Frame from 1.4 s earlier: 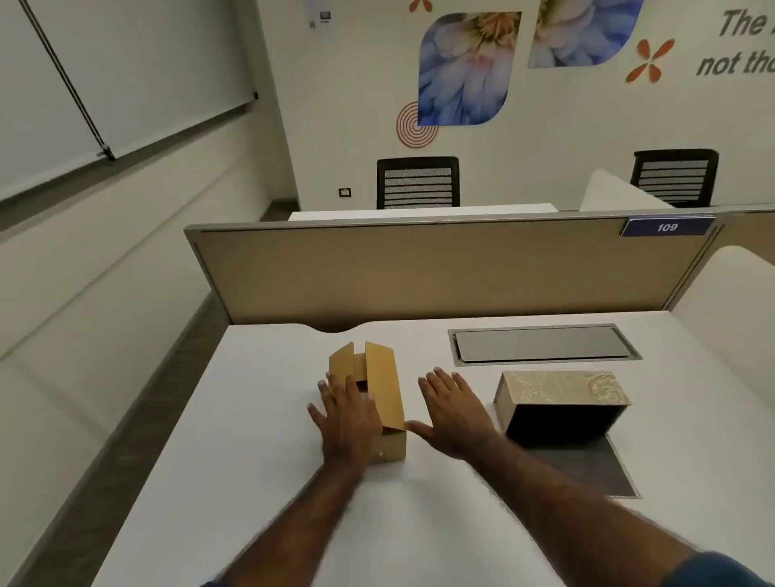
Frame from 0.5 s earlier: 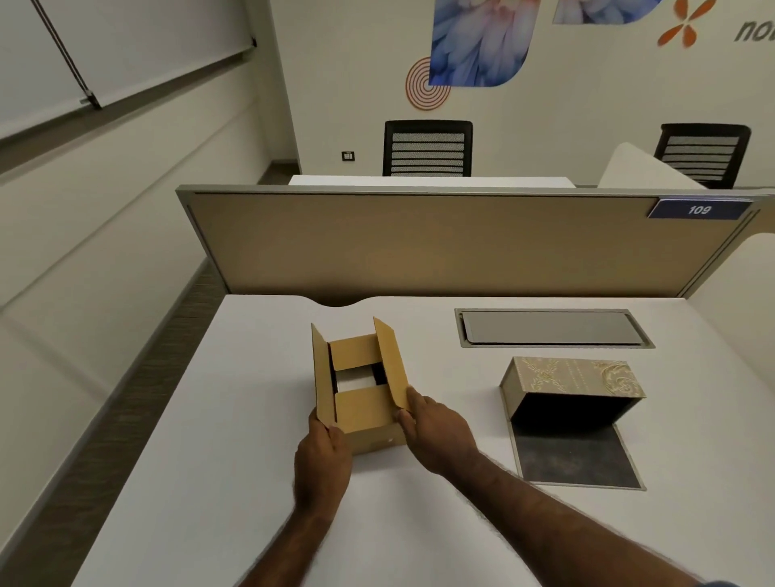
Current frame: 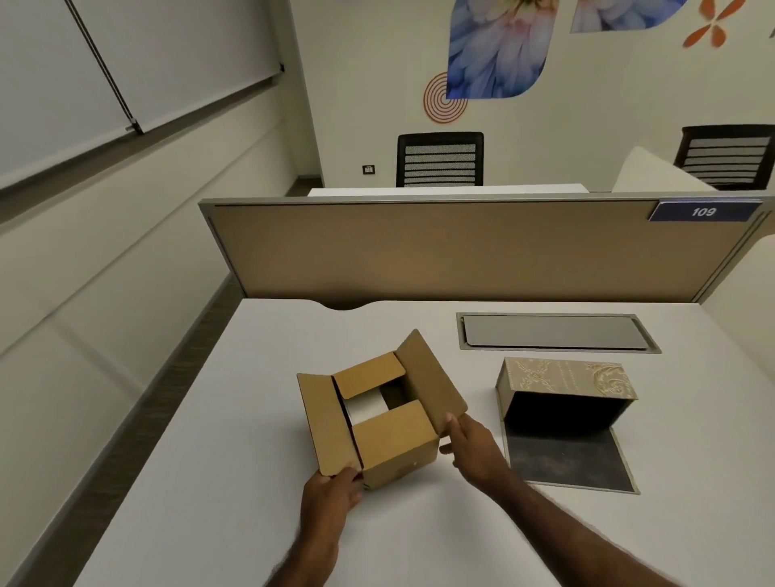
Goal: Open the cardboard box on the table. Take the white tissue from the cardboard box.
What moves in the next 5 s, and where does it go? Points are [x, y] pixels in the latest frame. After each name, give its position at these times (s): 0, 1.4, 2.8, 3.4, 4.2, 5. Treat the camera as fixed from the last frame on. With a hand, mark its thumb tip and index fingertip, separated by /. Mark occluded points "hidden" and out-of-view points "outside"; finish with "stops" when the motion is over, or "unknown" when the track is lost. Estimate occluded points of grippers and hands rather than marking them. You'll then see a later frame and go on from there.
brown cardboard box: [381, 418] [387, 431] [391, 436] [384, 435] [383, 436] [361, 430]
white tissue stack: [366, 405] [366, 405] [366, 405] [371, 433] [368, 432] [339, 413]
left hand: [353, 467]/[352, 464] [372, 426]/[345, 385] [335, 391]/[313, 371] [333, 393]/[317, 375] [333, 393]/[319, 376] [306, 394]/[293, 378]
right hand: [450, 414]/[440, 424] [406, 490]/[394, 410] [369, 423]/[398, 413] [364, 443]/[393, 441] [368, 440]/[387, 443] [343, 418]/[359, 417]

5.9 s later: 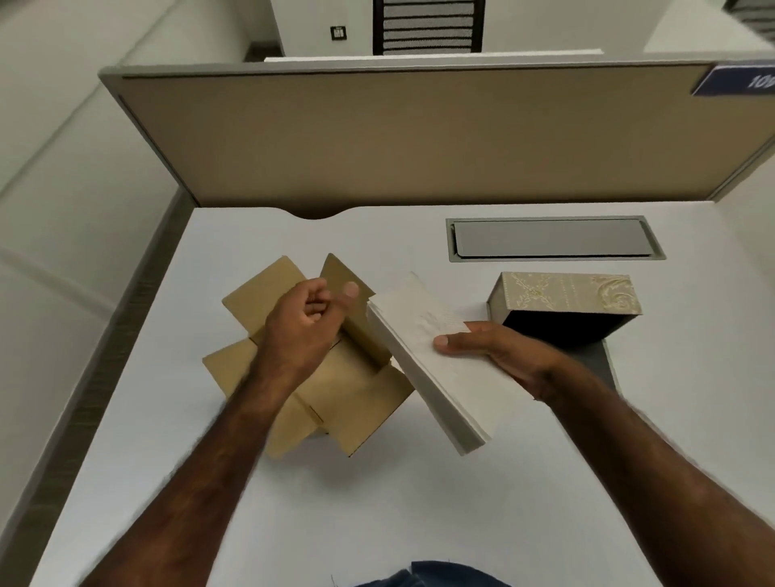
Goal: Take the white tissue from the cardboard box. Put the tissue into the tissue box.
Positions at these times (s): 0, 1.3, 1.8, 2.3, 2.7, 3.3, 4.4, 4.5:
white tissue stack: [442, 363] [617, 384] [598, 350] [602, 353] [607, 353] [612, 355] [622, 354] [619, 355]
left hand: [348, 288]/[330, 278] [555, 343]/[541, 353] [532, 333]/[523, 347] [532, 337]/[525, 358] [529, 340]/[519, 357] [533, 331]/[505, 344] [521, 352]/[525, 355] [519, 354]/[524, 360]
right hand: [438, 349]/[431, 354] [606, 367]/[584, 385] [634, 333]/[609, 347] [626, 336]/[617, 346] [644, 351]/[618, 357] [649, 366]/[633, 354] [666, 359]/[633, 354] [672, 358]/[637, 355]

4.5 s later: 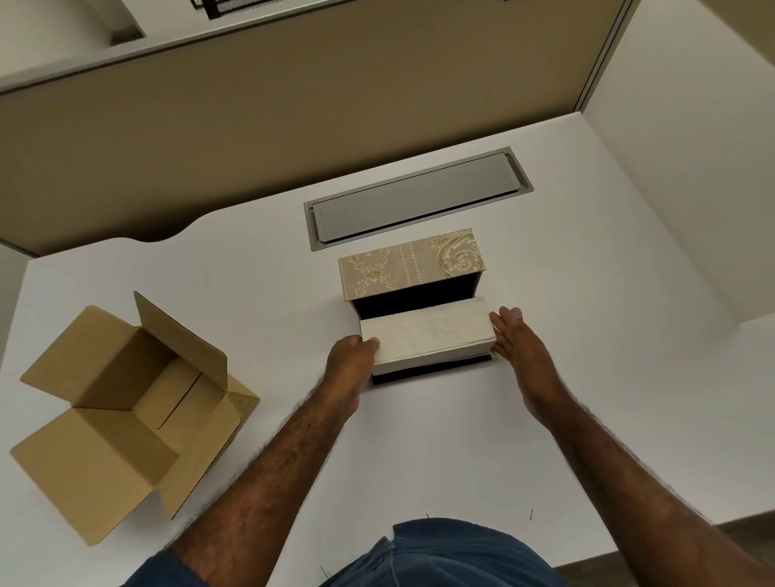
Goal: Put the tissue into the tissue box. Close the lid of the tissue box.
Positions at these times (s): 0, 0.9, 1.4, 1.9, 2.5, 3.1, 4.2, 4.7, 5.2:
white tissue stack: [427, 335] [431, 340] [433, 366] stops
beige patterned tissue box: [412, 276] [412, 276] [413, 277] [416, 284] [420, 307] [425, 323] [425, 330] [425, 336] [420, 322]
left hand: [371, 342]/[375, 348] [352, 327]/[361, 340] [345, 288]/[346, 283] [343, 310]/[349, 299] [369, 347]/[352, 326] [365, 356]/[354, 350] [366, 382]/[357, 379] [376, 385]/[358, 358] [375, 363]/[365, 332]
right hand: [510, 311]/[496, 309] [505, 308]/[495, 298] [455, 258]/[477, 223] [461, 288]/[474, 245] [460, 343]/[484, 249] [471, 355]/[481, 293] [463, 370]/[482, 320] [454, 362]/[473, 319] [449, 342]/[463, 303]

